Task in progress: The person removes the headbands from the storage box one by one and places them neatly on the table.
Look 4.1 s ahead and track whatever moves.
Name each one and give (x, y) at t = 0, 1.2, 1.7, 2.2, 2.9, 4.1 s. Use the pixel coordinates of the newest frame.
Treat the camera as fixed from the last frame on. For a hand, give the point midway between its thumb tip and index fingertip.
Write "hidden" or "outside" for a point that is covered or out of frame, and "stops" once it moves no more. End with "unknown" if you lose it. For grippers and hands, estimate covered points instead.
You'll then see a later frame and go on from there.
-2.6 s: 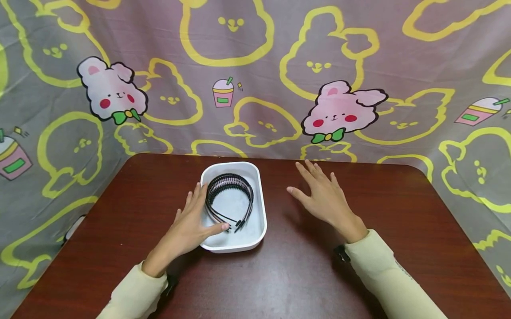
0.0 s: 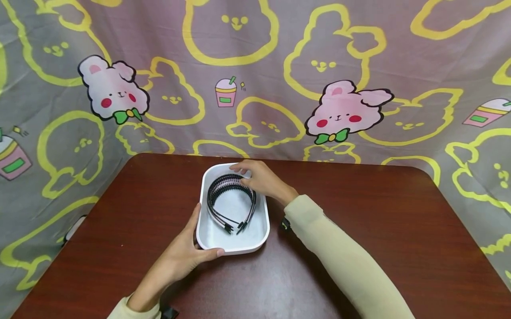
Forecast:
black toothed headband: (230, 175) (230, 175) (229, 174) (229, 172) (231, 164) (254, 151)
right hand: (235, 175) (233, 177) (234, 176) (234, 174) (239, 165) (264, 153)

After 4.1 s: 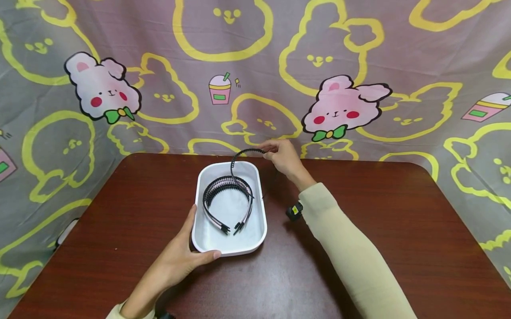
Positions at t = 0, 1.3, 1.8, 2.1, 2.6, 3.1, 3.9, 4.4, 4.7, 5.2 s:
black toothed headband: (250, 150) (277, 151) (278, 155) (278, 157) stops
right hand: (260, 151) (288, 154) (287, 158) (287, 159) (287, 159) (286, 159) (287, 159) (287, 159) (286, 158) (284, 154)

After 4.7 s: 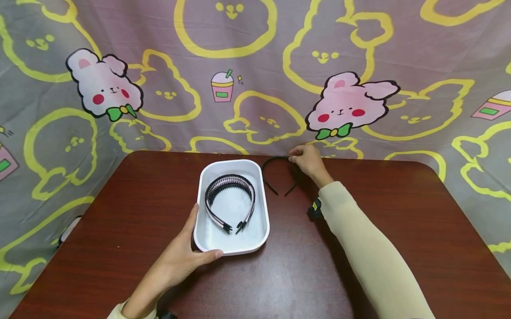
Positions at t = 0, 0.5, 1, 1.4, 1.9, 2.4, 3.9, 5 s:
right hand: (289, 156) (287, 153) (280, 156) (273, 159) (258, 166) (244, 169) (232, 173) (231, 175)

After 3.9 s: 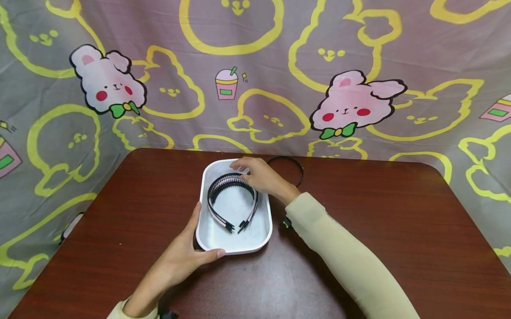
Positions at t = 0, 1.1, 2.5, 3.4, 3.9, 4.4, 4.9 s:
black toothed headband: (232, 174) (231, 174) (232, 172) (236, 166) (245, 159) (260, 154) (279, 151)
right hand: (235, 172) (234, 174) (236, 171) (241, 165) (251, 159) (266, 153) (285, 151)

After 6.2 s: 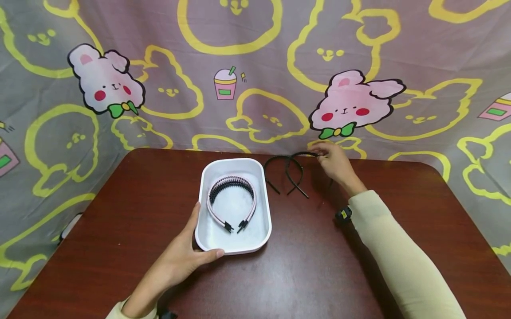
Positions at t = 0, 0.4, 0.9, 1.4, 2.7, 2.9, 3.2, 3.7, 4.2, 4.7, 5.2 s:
black toothed headband: (308, 153) (313, 154) (319, 154) (323, 155) (324, 160) stops
right hand: (315, 153) (318, 153) (324, 154) (330, 154) (332, 160) (332, 161) (332, 161) (332, 161) (333, 159) (332, 156) (325, 156)

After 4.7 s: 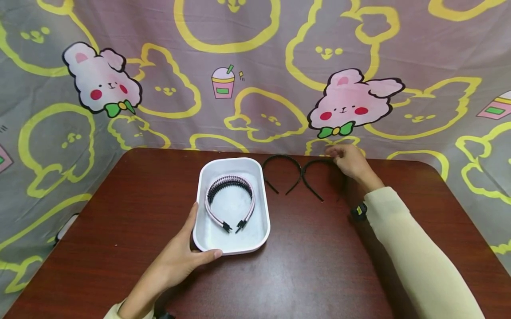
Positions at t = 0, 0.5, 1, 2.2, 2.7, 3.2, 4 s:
right hand: (330, 155) (324, 155) (312, 156) (275, 169) (255, 176) (241, 178) (231, 175)

